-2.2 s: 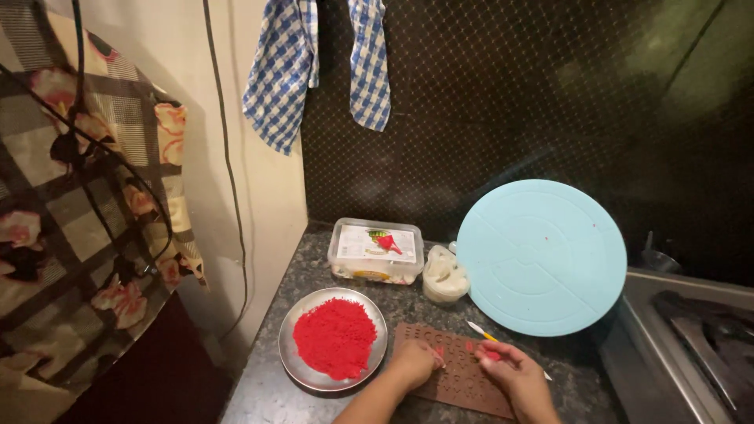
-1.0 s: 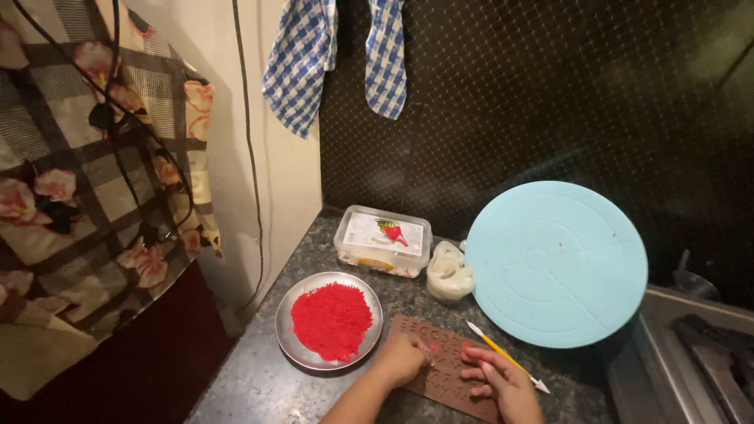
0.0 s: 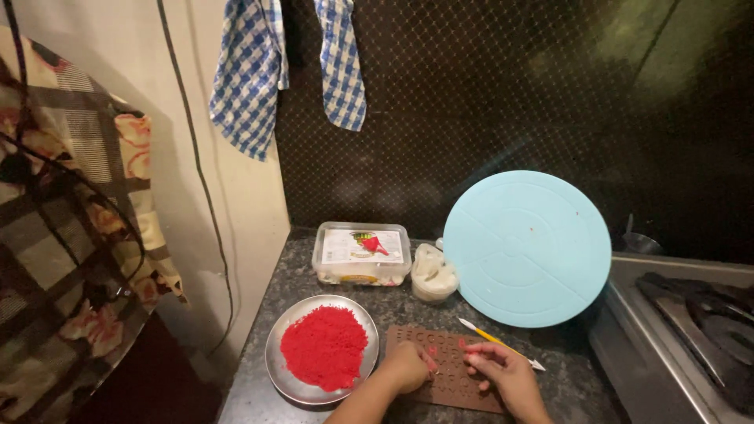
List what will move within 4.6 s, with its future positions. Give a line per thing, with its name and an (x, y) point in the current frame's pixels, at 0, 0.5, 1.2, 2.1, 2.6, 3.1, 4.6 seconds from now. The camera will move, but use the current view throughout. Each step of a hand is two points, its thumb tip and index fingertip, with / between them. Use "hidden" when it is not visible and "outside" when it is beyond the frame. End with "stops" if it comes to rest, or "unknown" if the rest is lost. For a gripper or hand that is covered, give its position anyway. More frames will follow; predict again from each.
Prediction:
yellow modelling tool with white tips: (498, 343) (498, 343) (498, 343) (498, 343) (498, 343) (498, 343) (458, 326)
small piece of red fondant: (471, 350) (488, 352) (500, 349) hidden hidden hidden hidden
left hand: (430, 374)/(429, 371) (425, 330)/(430, 363) (421, 325)/(427, 356) (391, 301)/(404, 324) (398, 316)/(404, 336) (413, 344)/(409, 331) (417, 347)/(410, 325)
right hand: (474, 357)/(468, 349) (492, 351)/(485, 343) (503, 356)/(495, 349) (431, 339)/(426, 334) (415, 332)/(416, 310) (437, 349)/(420, 311) (426, 332)/(425, 328)

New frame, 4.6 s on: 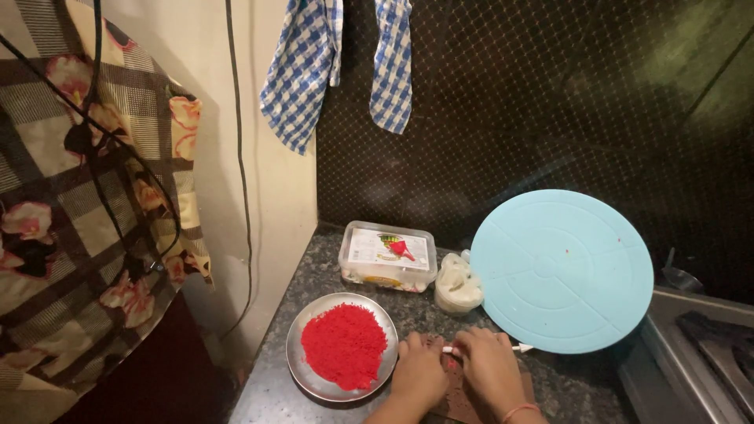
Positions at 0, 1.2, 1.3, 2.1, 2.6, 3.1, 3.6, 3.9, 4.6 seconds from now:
yellow modelling tool with white tips: (487, 349) (488, 348) (488, 350) (492, 352) (494, 349) (489, 350) (494, 373) (493, 371) (492, 355)
left hand: (446, 365)/(439, 341) (438, 382)/(436, 346) (437, 384)/(435, 345) (437, 378)/(434, 343) (441, 382)/(439, 340) (438, 382)/(446, 345) (443, 372)/(429, 332) (449, 371)/(434, 336) (439, 377)/(436, 340)
right hand: (458, 351)/(457, 347) (458, 350)/(465, 347) (457, 353)/(464, 351) (465, 349)/(469, 348) (468, 351)/(471, 354) (456, 332)/(464, 335) (462, 354)/(467, 355) (460, 355)/(466, 356) (462, 360)/(464, 348)

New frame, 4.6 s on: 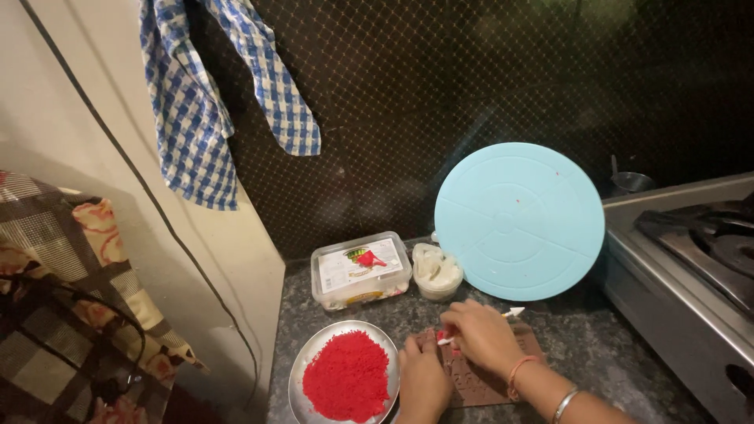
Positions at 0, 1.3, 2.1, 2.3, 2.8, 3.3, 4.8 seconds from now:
right hand: (455, 343)/(452, 332) (454, 339)/(458, 335) (451, 344)/(456, 335) (451, 345)/(455, 337) (450, 332)/(456, 332) (442, 324)/(453, 326) (452, 325)/(458, 327)

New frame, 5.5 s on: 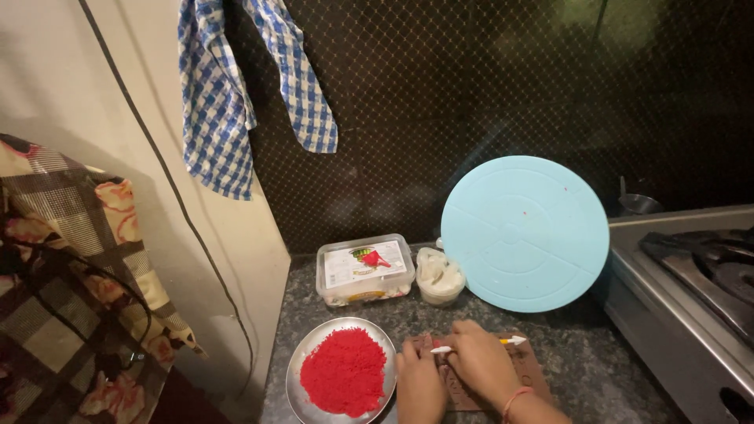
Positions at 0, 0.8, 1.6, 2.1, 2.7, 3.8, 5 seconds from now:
yellow modelling tool with white tips: (479, 345) (480, 338) (481, 312) (480, 342) (485, 344) (481, 348) (476, 334)
left hand: (443, 369)/(426, 335) (445, 372)/(428, 333) (443, 369)/(426, 338) (442, 370)/(409, 334) (442, 369)/(421, 335) stops
right hand: (451, 355)/(442, 347) (441, 352)/(448, 339) (451, 317)/(461, 314) (460, 360)/(428, 345) (466, 356)/(436, 339) (465, 367)/(434, 343) (439, 343)/(454, 327)

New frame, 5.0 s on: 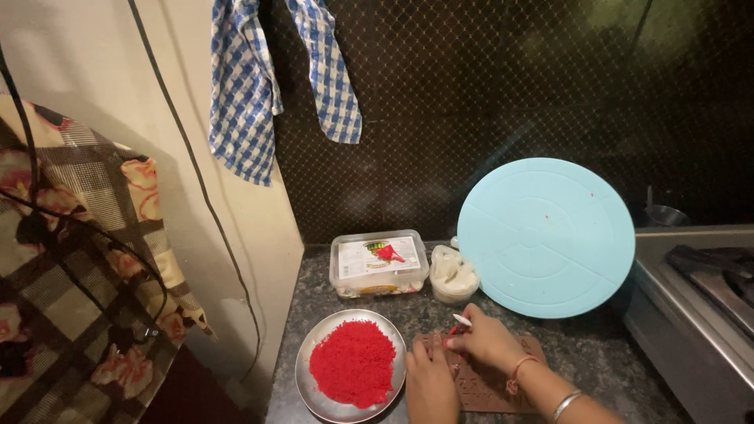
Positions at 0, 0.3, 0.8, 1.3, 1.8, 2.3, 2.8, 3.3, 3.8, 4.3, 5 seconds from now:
yellow modelling tool with white tips: (489, 337) (489, 336) (499, 332) (495, 327) (494, 330) (510, 320) (485, 288) (476, 222) (460, 236) (469, 276) (496, 280)
small piece of red fondant: (454, 331) (455, 330) (456, 329) (457, 328) (462, 327) (476, 308) (451, 283) (446, 217) (437, 229) (432, 255) (473, 258)
larger lump of red fondant: (386, 253) (386, 253) (386, 253) (386, 253) (386, 253) (386, 253) (386, 253) (389, 249) (391, 246) (414, 249) (455, 252)
left hand: (454, 370)/(434, 333) (454, 371)/(435, 333) (453, 370)/(435, 332) (453, 369)/(439, 336) (451, 369)/(441, 332) (437, 339)/(420, 319) (435, 280)/(445, 282) (409, 213)/(409, 230) (390, 252)/(390, 234) (421, 258)/(414, 247) (441, 255)/(440, 253)
right hand: (450, 343)/(466, 328) (451, 346)/(465, 324) (454, 326)/(463, 325) (467, 322)/(463, 324) (463, 325)/(466, 326) (469, 313)/(475, 315) (447, 292)/(450, 284) (446, 218)/(441, 221) (434, 237)/(426, 239) (433, 258)/(431, 262) (477, 254)/(472, 266)

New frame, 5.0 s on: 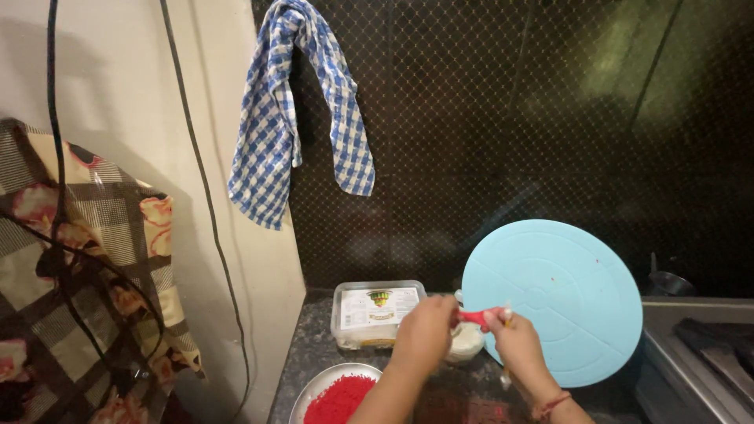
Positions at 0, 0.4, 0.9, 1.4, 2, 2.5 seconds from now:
yellow modelling tool with white tips: (507, 344) (523, 329) (516, 351) (513, 323) (513, 320) (510, 312)
small piece of red fondant: (483, 318) (510, 291) (479, 320) (475, 323) (478, 312) (483, 297)
larger lump of red fondant: (468, 317) (391, 284) (386, 295) stops
left hand: (452, 316)/(451, 314) (383, 286)/(386, 285) (435, 302)/(437, 308) (469, 320)/(474, 319) (473, 306)/(481, 316) (480, 288)/(480, 309)
right hand: (487, 314)/(482, 326) (536, 275)/(516, 294) (486, 322)/(471, 323) (477, 332)/(489, 314) (487, 310)/(476, 305) (480, 312)/(479, 305)

